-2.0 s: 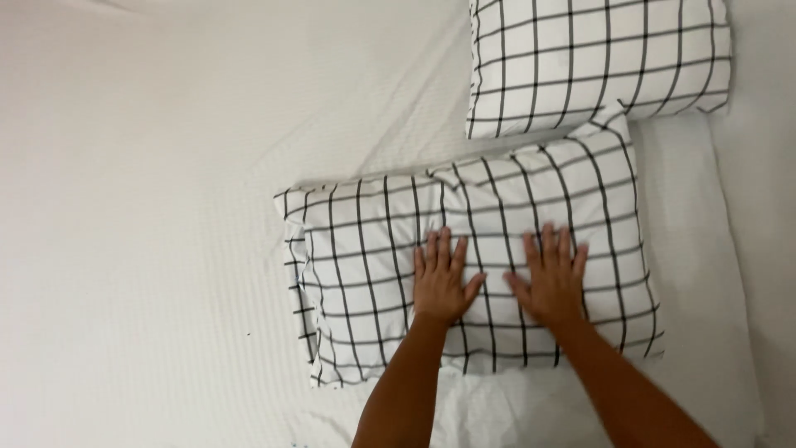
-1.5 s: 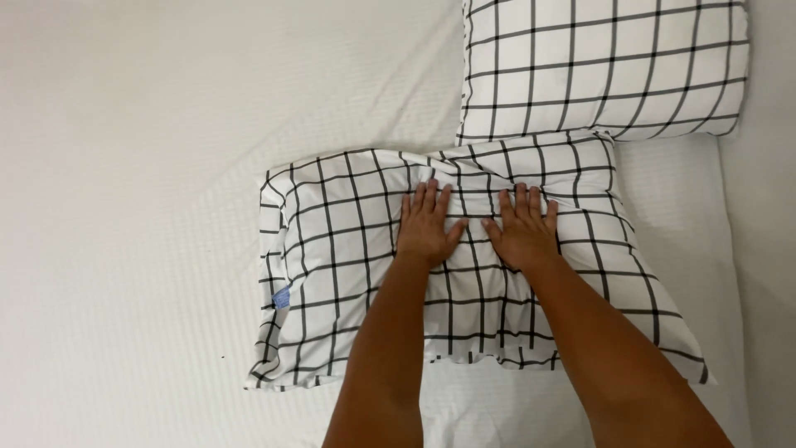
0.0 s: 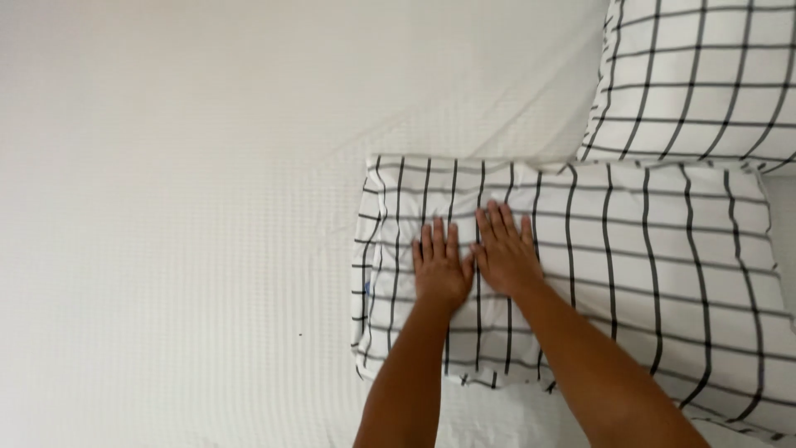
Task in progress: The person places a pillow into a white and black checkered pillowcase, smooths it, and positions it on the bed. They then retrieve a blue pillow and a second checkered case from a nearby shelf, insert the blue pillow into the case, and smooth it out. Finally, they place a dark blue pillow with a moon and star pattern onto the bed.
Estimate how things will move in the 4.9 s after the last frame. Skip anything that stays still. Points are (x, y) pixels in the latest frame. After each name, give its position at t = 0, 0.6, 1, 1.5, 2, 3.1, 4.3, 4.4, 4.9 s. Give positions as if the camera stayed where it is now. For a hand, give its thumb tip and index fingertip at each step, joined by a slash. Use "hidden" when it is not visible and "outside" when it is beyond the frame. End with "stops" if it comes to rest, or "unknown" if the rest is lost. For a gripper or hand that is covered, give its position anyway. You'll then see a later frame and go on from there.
white and black checkered pillow: (572, 280) (523, 234) (487, 231) (504, 235) (516, 331) (472, 295) (482, 317) (487, 315) (499, 325)
left hand: (469, 252)/(451, 221) (453, 245)/(423, 216) (479, 317)/(442, 256) (425, 301)/(443, 267) (367, 311)/(402, 297) (424, 286)/(403, 251) (412, 337)/(362, 295) (422, 343)/(375, 294) (439, 324)/(399, 271)
right hand: (473, 245)/(480, 209) (608, 216)/(651, 188) (624, 233)/(688, 219) (530, 290)/(506, 258) (569, 313)/(546, 296) (439, 283)/(459, 251) (391, 296)/(401, 260) (390, 295)/(400, 260) (413, 268)/(426, 239)

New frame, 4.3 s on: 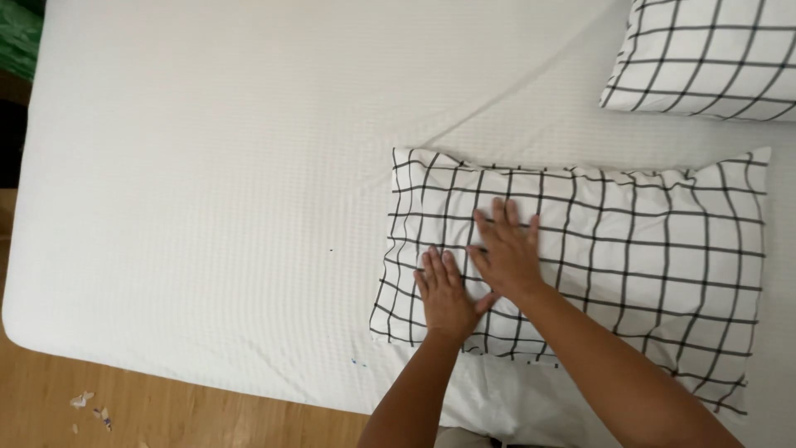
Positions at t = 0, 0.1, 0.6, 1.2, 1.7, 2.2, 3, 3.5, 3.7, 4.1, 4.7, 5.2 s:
white and black checkered pillow: (575, 268) (579, 266) (590, 277) (581, 268) (550, 241) (547, 247) (518, 235) (517, 235) (516, 232) (521, 252) (576, 319) (709, 329)
left hand: (497, 290)/(441, 251) (507, 296)/(453, 249) (523, 277)/(475, 227) (521, 283)/(466, 239) (581, 257)/(551, 210) (579, 257)/(548, 207) (502, 278)/(465, 228) (480, 247)/(460, 209) (479, 240)/(460, 209) (482, 242)/(465, 233) (544, 278)/(513, 265) (736, 307)/(691, 260)
right hand: (472, 250)/(481, 214) (470, 250)/(479, 215) (490, 225)/(501, 195) (525, 257)/(540, 220) (607, 227)/(637, 201) (608, 232)/(637, 202) (541, 239)/(561, 202) (517, 268)/(543, 219) (523, 259)/(544, 220) (535, 258)/(545, 241) (599, 322)/(629, 324) (715, 372)/(733, 397)

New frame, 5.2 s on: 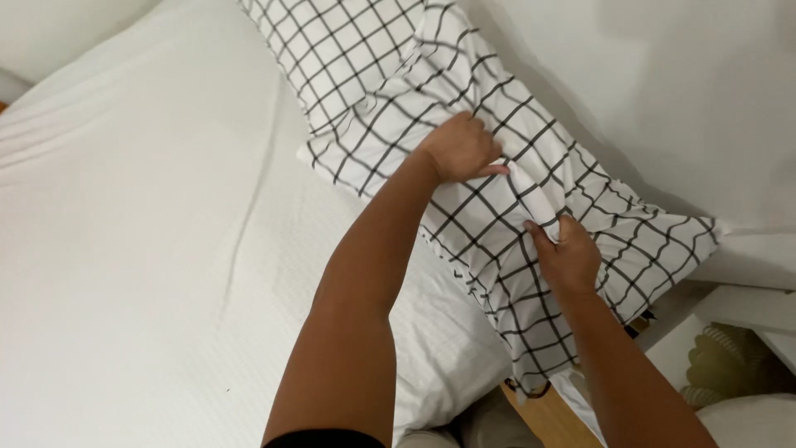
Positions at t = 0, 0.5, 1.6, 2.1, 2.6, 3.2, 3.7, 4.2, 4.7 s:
white and black checkered pillow: (510, 199) (496, 131) (498, 116) (484, 108) (490, 121) (500, 185) stops
left hand: (506, 174)/(475, 157) (503, 139)/(490, 89) (443, 108)/(419, 77) (457, 141)/(444, 112) (462, 138)/(449, 109) (484, 270)/(475, 233) (625, 301)/(640, 241) outside unknown
right hand: (524, 226)/(548, 241) (495, 201)/(541, 173) (520, 209)/(542, 182) (469, 125)/(483, 93) (475, 127)/(491, 96) (558, 220)/(589, 204) (643, 269)/(702, 213) unknown

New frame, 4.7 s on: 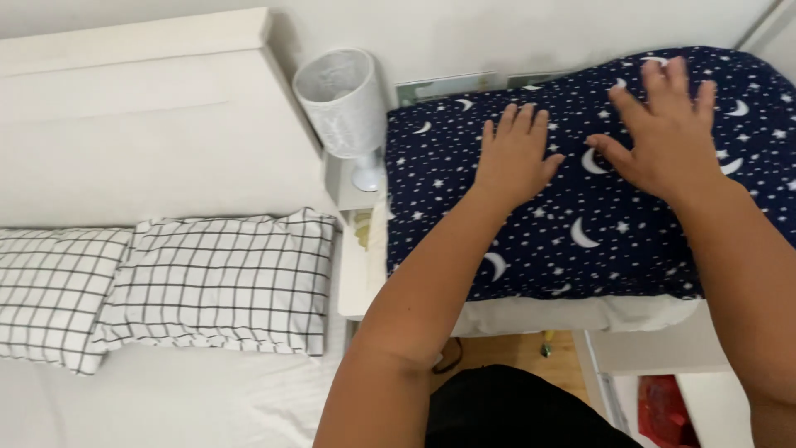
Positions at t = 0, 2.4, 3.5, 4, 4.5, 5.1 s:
dark blue moon and star pillow: (591, 187) (345, 370) outside (233, 423) (243, 416) outside
left hand: (559, 159)/(542, 110) (267, 330)/(263, 362) outside (262, 444)/(250, 437) outside/(252, 444) (252, 433)/(228, 398)
right hand: (598, 136)/(628, 87) (347, 243)/(371, 227) outside/(223, 438) (268, 429)/(276, 398) (277, 440)/(273, 409) (245, 420)/(228, 395)

